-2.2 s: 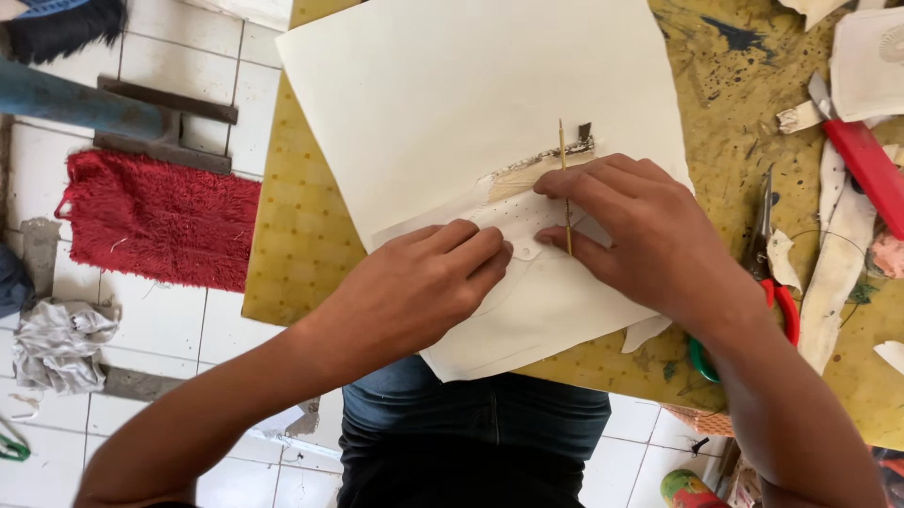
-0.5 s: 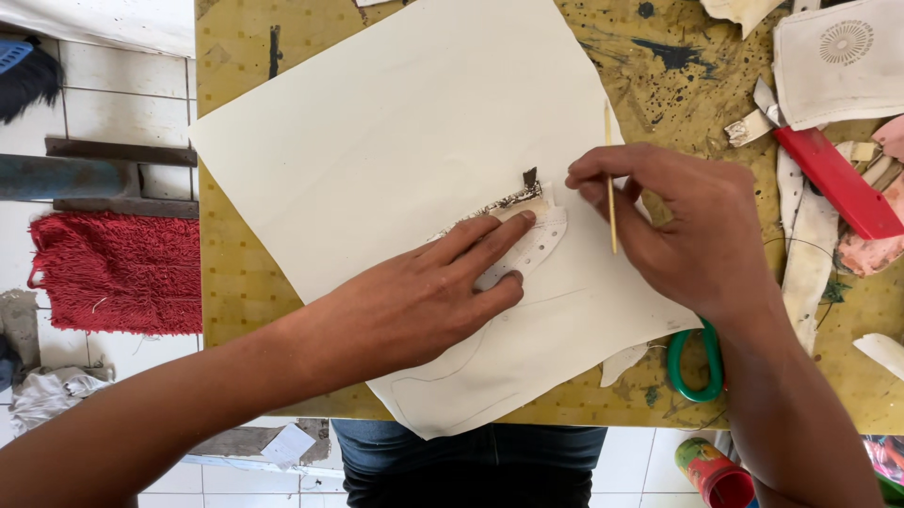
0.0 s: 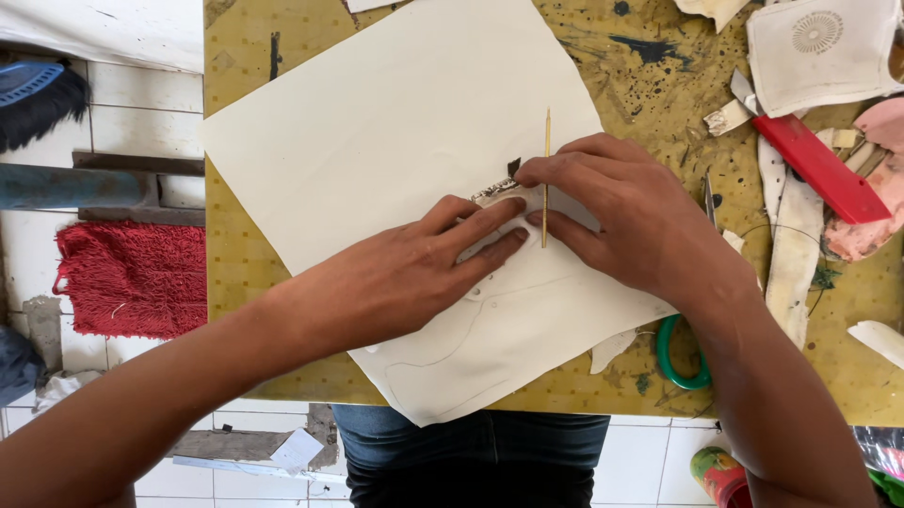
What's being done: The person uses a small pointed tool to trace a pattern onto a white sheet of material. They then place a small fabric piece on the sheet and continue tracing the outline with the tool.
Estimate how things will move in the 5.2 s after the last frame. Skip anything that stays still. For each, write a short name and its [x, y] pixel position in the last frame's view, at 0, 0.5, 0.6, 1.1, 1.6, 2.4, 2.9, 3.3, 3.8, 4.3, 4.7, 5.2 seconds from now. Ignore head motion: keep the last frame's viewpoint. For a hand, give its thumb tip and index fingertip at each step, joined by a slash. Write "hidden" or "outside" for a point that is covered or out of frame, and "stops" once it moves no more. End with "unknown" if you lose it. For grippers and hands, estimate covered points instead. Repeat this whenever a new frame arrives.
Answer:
thin brass-colored pointed tracing tool: [545, 179] [575, 171] [636, 174] [598, 172] [562, 198] [598, 167] [599, 171] [579, 178] [579, 185] [578, 192] [586, 192] [585, 202]
left hand: [454, 269]/[519, 239] [456, 267]/[525, 241] [454, 269]/[528, 242] [446, 267]/[529, 243] [484, 287]/[528, 241] stops
right hand: [542, 221]/[522, 186] [569, 197]/[544, 176] [585, 174]/[564, 154] [576, 189]/[563, 188] [547, 232]/[539, 206] [583, 187]/[570, 165] [582, 179]/[579, 178] [565, 184]/[561, 178] [565, 192]/[560, 189] [564, 200]/[561, 194] [570, 201]/[568, 193] [569, 212]/[568, 204]

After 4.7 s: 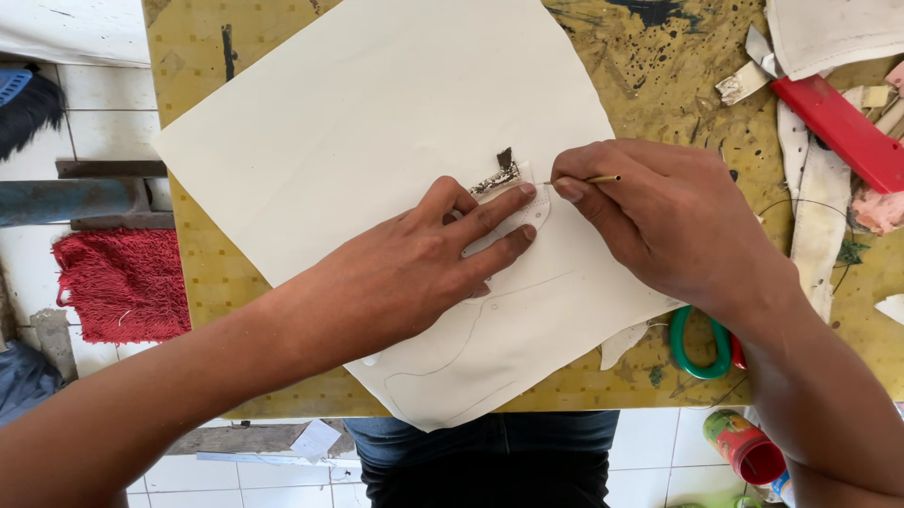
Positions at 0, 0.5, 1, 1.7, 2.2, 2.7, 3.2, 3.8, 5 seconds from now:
thin brass-colored pointed tracing tool: [585, 181] [585, 192] [580, 202] [573, 213] [576, 214] [596, 190] [609, 180] [579, 138] [578, 200]
right hand: [568, 193]/[565, 183] [567, 205]/[566, 195] [563, 214]/[559, 206] [549, 227]/[547, 214] [553, 232]/[546, 217] [585, 200]/[585, 201] [586, 193]/[582, 197] [551, 205]/[560, 154] [560, 217]/[557, 213]

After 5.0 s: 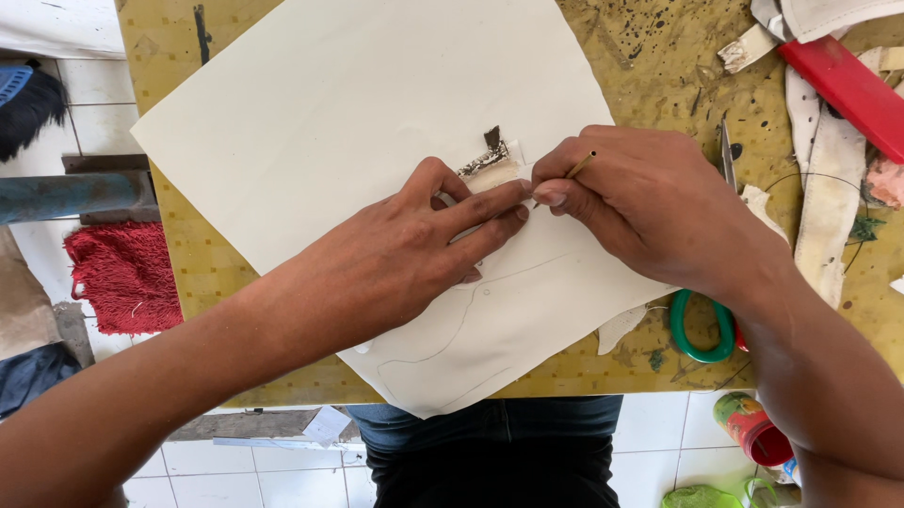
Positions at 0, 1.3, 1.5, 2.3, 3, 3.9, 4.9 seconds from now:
thin brass-colored pointed tracing tool: [566, 178] [577, 156] [573, 166] [563, 204] [543, 238] [520, 268] [514, 293]
left hand: [466, 268]/[518, 217] [475, 276]/[518, 216] [474, 274]/[520, 215] [477, 282]/[517, 218] [467, 276]/[512, 223] [476, 270]/[503, 232] [478, 268]/[495, 238]
right hand: [548, 196]/[546, 192] [553, 170]/[553, 168] [547, 186]/[550, 183] [536, 228]/[534, 216] [518, 259]/[518, 248] [491, 297]/[485, 280] [493, 308]/[491, 306]

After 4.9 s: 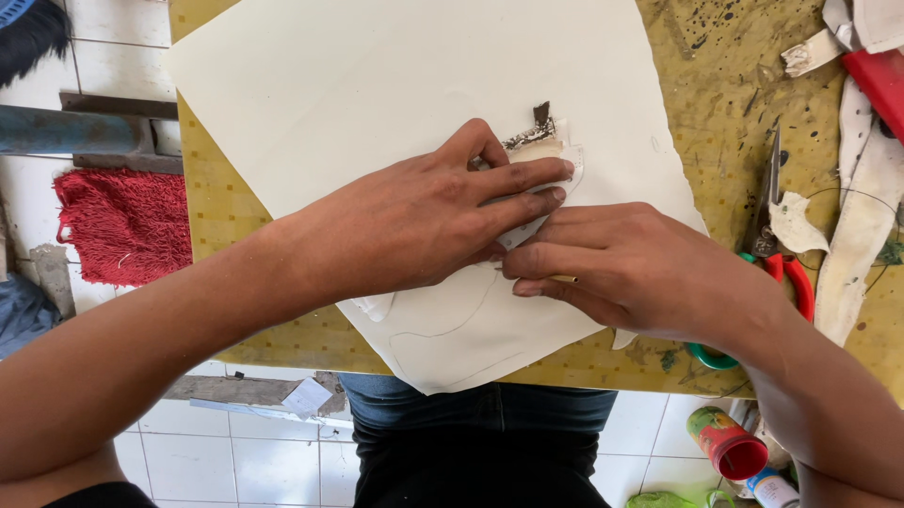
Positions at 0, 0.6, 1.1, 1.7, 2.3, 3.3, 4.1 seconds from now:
thin brass-colored pointed tracing tool: [551, 278] [541, 284] [544, 289] [548, 272] [541, 315] [606, 293] [523, 277]
left hand: [518, 248]/[536, 219] [509, 240]/[533, 219] [511, 240]/[541, 218] [512, 246]/[549, 211] [505, 249]/[540, 213] [476, 254]/[549, 209] [475, 240]/[530, 232]
right hand: [527, 290]/[526, 288] [528, 286]/[511, 286] [520, 298]/[513, 291] [571, 266]/[516, 255] [592, 293]/[521, 253] [584, 292]/[556, 286] [503, 280]/[504, 281]

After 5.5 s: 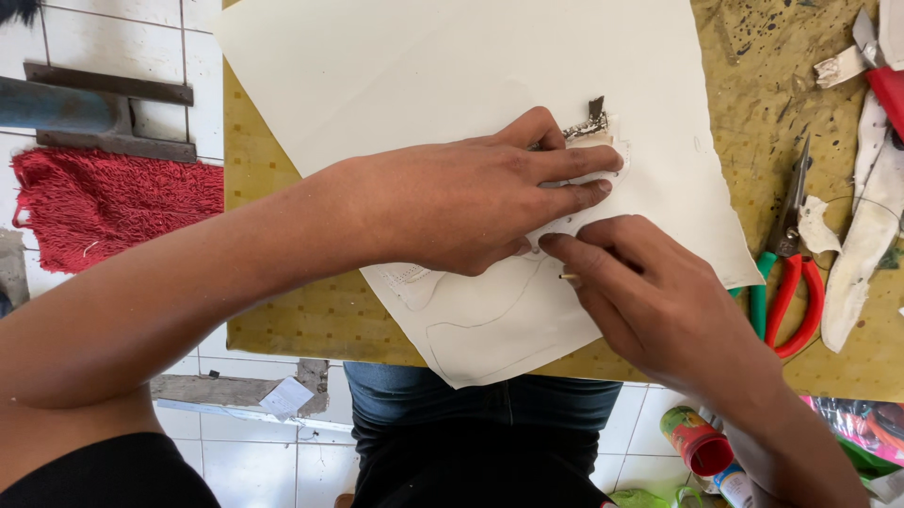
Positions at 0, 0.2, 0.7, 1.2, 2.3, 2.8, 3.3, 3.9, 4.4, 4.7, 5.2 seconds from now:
thin brass-colored pointed tracing tool: [571, 277] [568, 316] [661, 278] [647, 245] [666, 105] [655, 111] [660, 110] [661, 95] [671, 83] [676, 81] [683, 82]
left hand: [531, 254]/[593, 210] [528, 225]/[592, 208] [528, 259]/[604, 204] [524, 252]/[602, 203] [519, 214]/[604, 183] [524, 214]/[603, 181] [520, 214]/[605, 183] [513, 214]/[603, 187] stops
right hand: [589, 274]/[553, 249] [579, 274]/[529, 246] [629, 247]/[618, 229] [635, 221]/[608, 190] [646, 97]/[645, 119] [640, 103]/[635, 123] [636, 107]/[640, 120] [635, 91]/[642, 101] [644, 77]/[649, 93] [653, 70]/[650, 92] [659, 69]/[664, 87]

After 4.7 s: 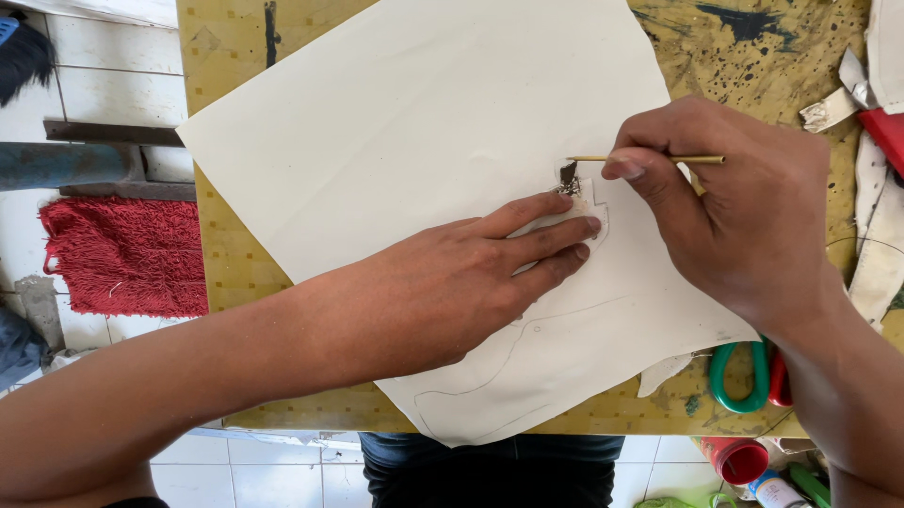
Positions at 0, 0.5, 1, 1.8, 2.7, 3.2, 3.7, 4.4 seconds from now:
thin brass-colored pointed tracing tool: [644, 159] [652, 159] [651, 172] [715, 204] hidden hidden hidden hidden
left hand: [491, 286]/[578, 260] [496, 287]/[579, 261] [494, 292]/[581, 259] [493, 286]/[581, 261] [508, 334]/[591, 265] [521, 339]/[594, 290] [483, 342]/[519, 298] [635, 405]/[573, 255]
right hand: [619, 151]/[620, 167] [626, 148]/[635, 162] [621, 166]/[628, 178] [711, 151]/[679, 201] [543, 318]/[579, 224] [515, 318]/[577, 232] [525, 301]/[572, 222] [547, 277]/[571, 219]

